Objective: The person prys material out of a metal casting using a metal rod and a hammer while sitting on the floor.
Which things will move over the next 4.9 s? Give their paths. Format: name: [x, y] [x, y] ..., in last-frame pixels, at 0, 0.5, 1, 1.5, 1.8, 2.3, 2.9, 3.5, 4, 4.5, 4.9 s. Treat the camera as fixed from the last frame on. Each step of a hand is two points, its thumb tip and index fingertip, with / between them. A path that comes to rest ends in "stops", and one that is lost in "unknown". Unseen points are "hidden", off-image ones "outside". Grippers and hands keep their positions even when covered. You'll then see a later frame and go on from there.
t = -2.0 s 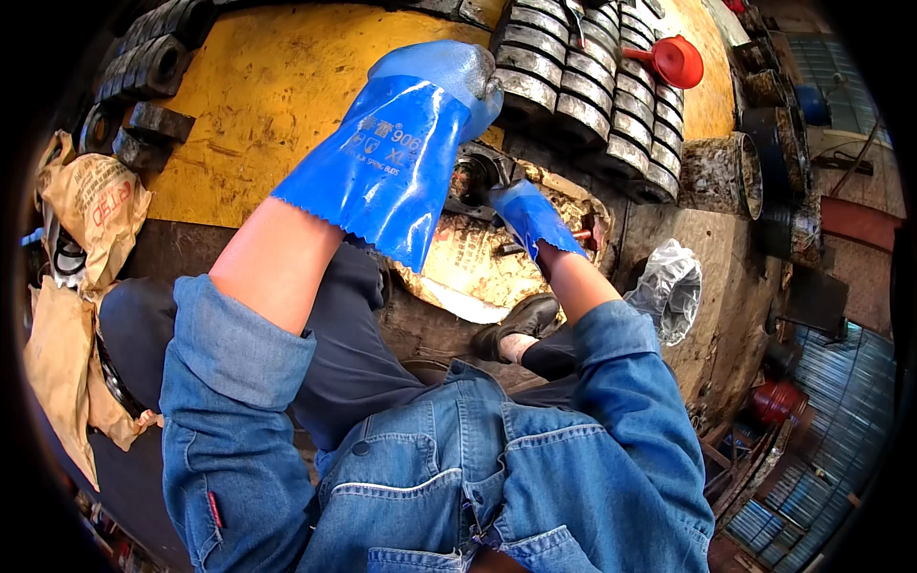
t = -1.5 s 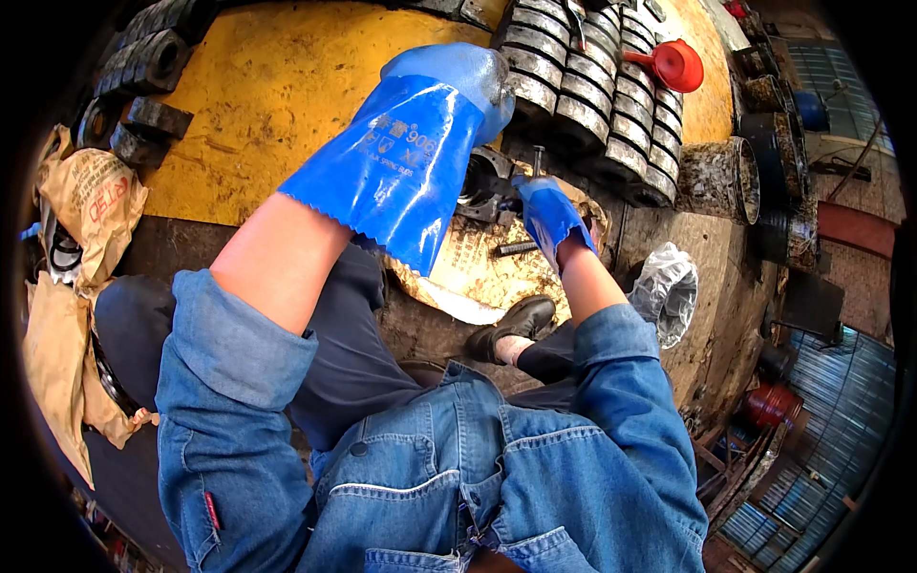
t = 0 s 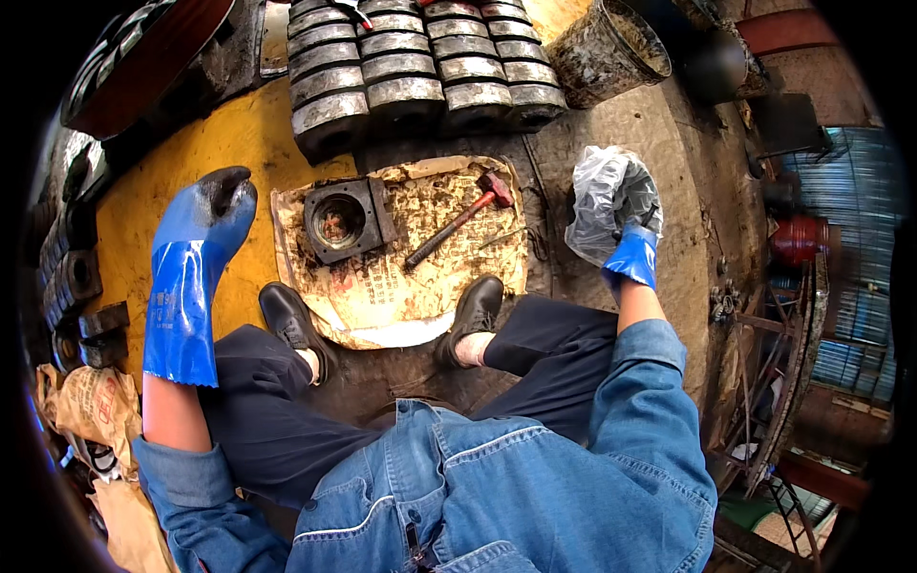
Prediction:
flat metal scraper blade: hidden [482, 196] [340, 248] [340, 239] hidden hidden hidden [586, 149] [617, 277] [668, 252] [367, 223]
long steel bolt rod: [639, 213] [520, 209] [385, 216] [379, 203] [375, 194] [376, 196] [377, 199] [657, 152] [689, 212] [712, 267] [407, 174]
left hand: [245, 192]/[239, 178] [245, 198]/[238, 185] [243, 205]/[238, 191] [245, 209]/[241, 193] [246, 207]/[242, 192] [259, 198]/[252, 184] [271, 191]/[265, 169] [280, 166]/[272, 158] [274, 194]/[264, 184] [262, 191]/[257, 187] [225, 189]/[222, 183]
right hand: [629, 216]/[625, 215] [515, 211]/[507, 219] [353, 246]/[358, 239] [365, 248]/[361, 241] [373, 224]/[375, 224] [364, 202]/[363, 196] [388, 212]/[392, 200] [614, 165]/[611, 166] [630, 299]/[623, 296] [679, 243]/[667, 244] [406, 222]/[404, 223]

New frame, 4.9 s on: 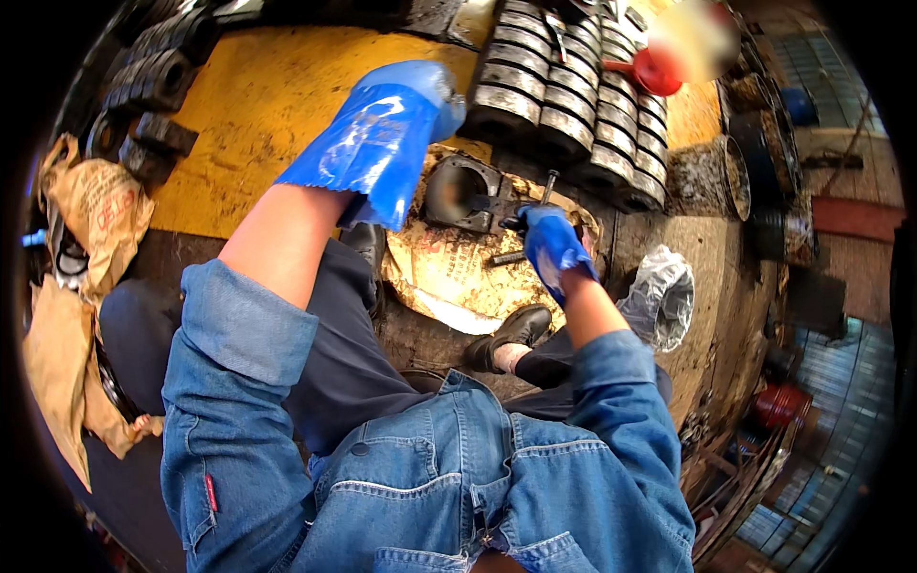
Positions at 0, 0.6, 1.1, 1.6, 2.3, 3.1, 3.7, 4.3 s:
flat metal scraper blade: [494, 206] hidden hidden [496, 181] [489, 190] [481, 200] hidden hidden
long steel bolt rod: [549, 188] [498, 150] [447, 179] [507, 169] [497, 197] [486, 228] [486, 200] [492, 179]
left hand: [452, 100]/[439, 93] [444, 104]/[435, 95] [445, 110]/[435, 103] [460, 116]/[452, 108] [448, 123]/[437, 113] [456, 115]/[447, 108] [460, 119]/[451, 109] [463, 121]/[455, 107]
right hand: [527, 223]/[524, 223] [482, 186]/[482, 186] [459, 198]/[452, 185] [529, 192]/[525, 187] [666, 309]/[665, 310] [510, 212]/[499, 203] [506, 191]/[493, 188] [481, 210]/[489, 208]

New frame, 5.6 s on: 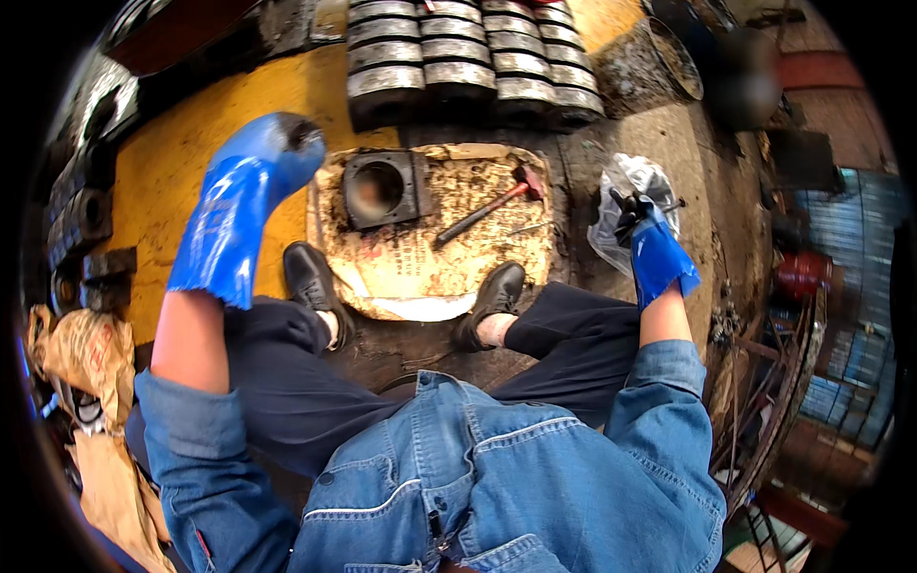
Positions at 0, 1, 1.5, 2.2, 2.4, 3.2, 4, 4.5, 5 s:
flat metal scraper blade: [622, 186] [450, 184] [403, 186] hidden hidden [402, 181] hidden hidden [597, 163]
long steel bolt rod: [669, 208] [521, 156] [424, 138] [357, 203] [367, 216] [417, 157] [347, 219] [390, 216] [657, 159]
right hand: [631, 202]/[629, 204] [492, 200]/[489, 204] [424, 181]/[418, 182] [394, 196]/[388, 194] [400, 195]/[391, 192] [418, 186]/[421, 180] [387, 219]/[378, 202] [410, 190]/[403, 188] [628, 183]/[621, 180]

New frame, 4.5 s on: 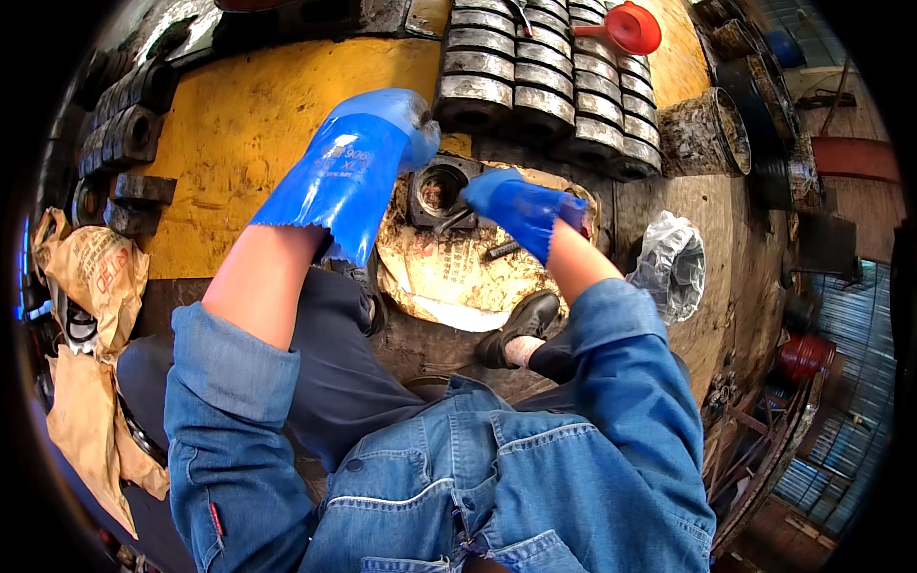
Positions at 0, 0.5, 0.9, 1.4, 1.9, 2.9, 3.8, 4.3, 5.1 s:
square metal casting with round bore: [444, 193] [444, 193] [444, 193] [444, 193] [444, 193] [450, 188] [514, 198] [404, 169] [157, 232]
flat metal scraper blade: hidden [649, 214] [678, 325] [659, 331] hidden hidden hidden [566, 239] [566, 239]
long steel bolt rod: [453, 219] [704, 222] [683, 333] hidden hidden hidden hidden [546, 235] [546, 235]
left hand: [420, 130]/[408, 122] [424, 128]/[412, 117] [425, 137]/[408, 133] [415, 142]/[396, 135] [420, 135]/[410, 136] [420, 163]/[422, 180] [502, 181]/[502, 194] [394, 172]/[401, 189] [145, 244]/[150, 250]
right hand: [476, 199]/[467, 195] [673, 237]/[667, 233] [675, 335]/[676, 331] [657, 337]/[657, 333] [639, 242]/[641, 239] [414, 215]/[428, 207] [541, 219]/[535, 208] [412, 175]/[415, 162] [344, 150]/[349, 147]

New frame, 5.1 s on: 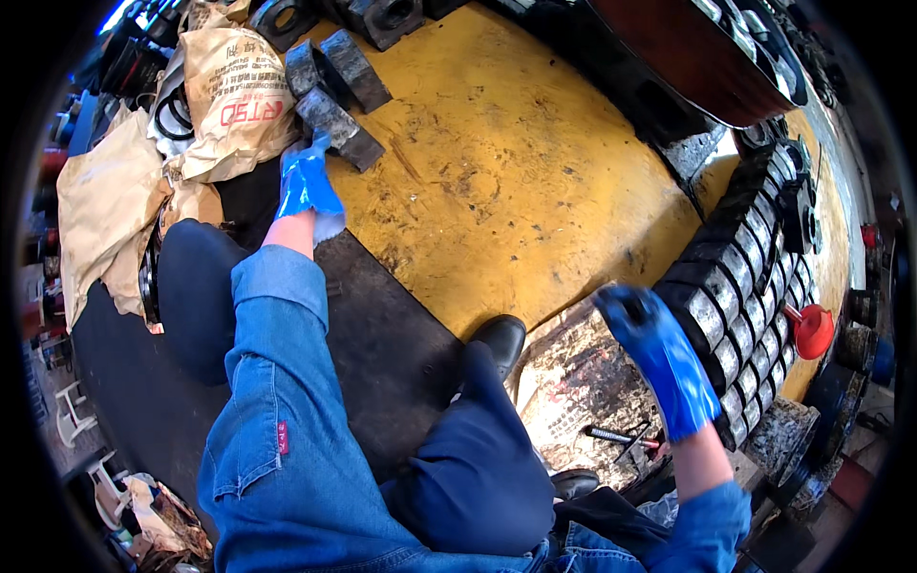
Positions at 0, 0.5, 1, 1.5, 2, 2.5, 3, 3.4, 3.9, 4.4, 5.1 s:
square metal casting with round bore: [338, 129] [349, 118] [330, 157] [330, 157] [330, 157] [330, 157] [330, 157] [330, 157] [330, 157] [330, 157] hidden
left hand: [315, 125]/[313, 131] [401, 126]/[400, 131] [756, 350]/[748, 321] [378, 70]/[408, 75] [288, 240]/[299, 238] [321, 270]/[328, 267] [328, 319]/[332, 315] [330, 327]/[341, 319] [348, 364]/[359, 350] [397, 263]/[401, 249] [688, 343]/[684, 332]
right hand: [611, 304]/[610, 295] [687, 456]/[687, 442] [732, 484]/[735, 474] outside outside outside outside outside outside [546, 563]/[541, 558] [713, 466]/[715, 452]

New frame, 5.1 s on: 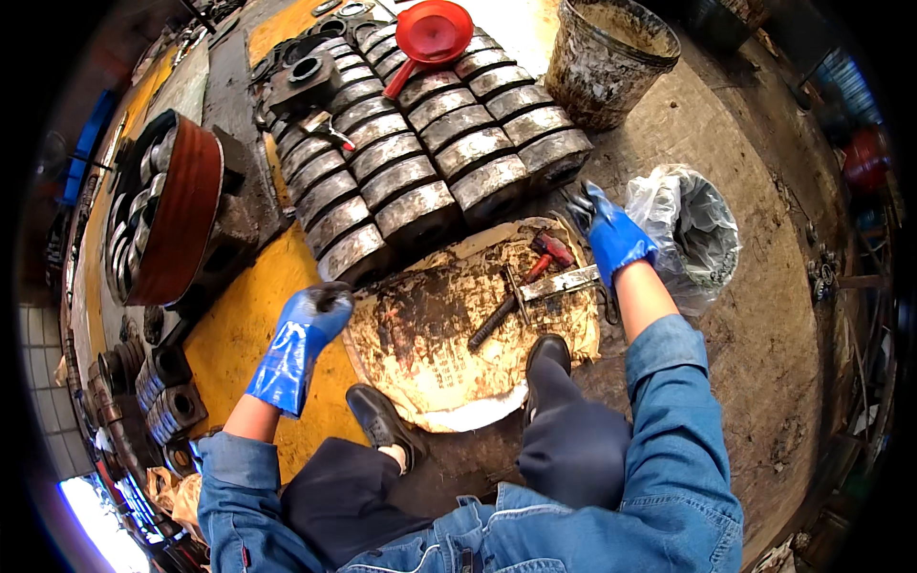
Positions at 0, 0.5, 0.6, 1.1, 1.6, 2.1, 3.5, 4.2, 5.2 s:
rounded metal casting with greasy bore: [556, 159] [552, 155] [551, 156] [552, 165] [580, 194] [576, 191] [390, 302] [400, 303] [400, 303]
flat metal scraper blade: [559, 282] [559, 282] [559, 282] [559, 282] [559, 282] [559, 282] [559, 282] [559, 282] [375, 327]
long steel bolt rod: [516, 292] [516, 292] [516, 292] [516, 292] [516, 292] [516, 292] [516, 292] [516, 292] [342, 312]
left hand: [340, 304]/[341, 297] [472, 225]/[469, 213] [499, 210]/[494, 196] [512, 187]/[522, 166] [578, 181]/[570, 168] [585, 179]/[573, 178] [345, 308]/[344, 304] [383, 337]/[386, 337] [358, 335]/[359, 336]
right hand: [590, 193]/[575, 185] [567, 161]/[558, 154] [562, 159]/[551, 153] [570, 155]/[559, 150] [603, 191]/[586, 184] [574, 202]/[567, 192] [400, 297]/[394, 299] [532, 324]/[550, 319] [521, 287]/[525, 298]

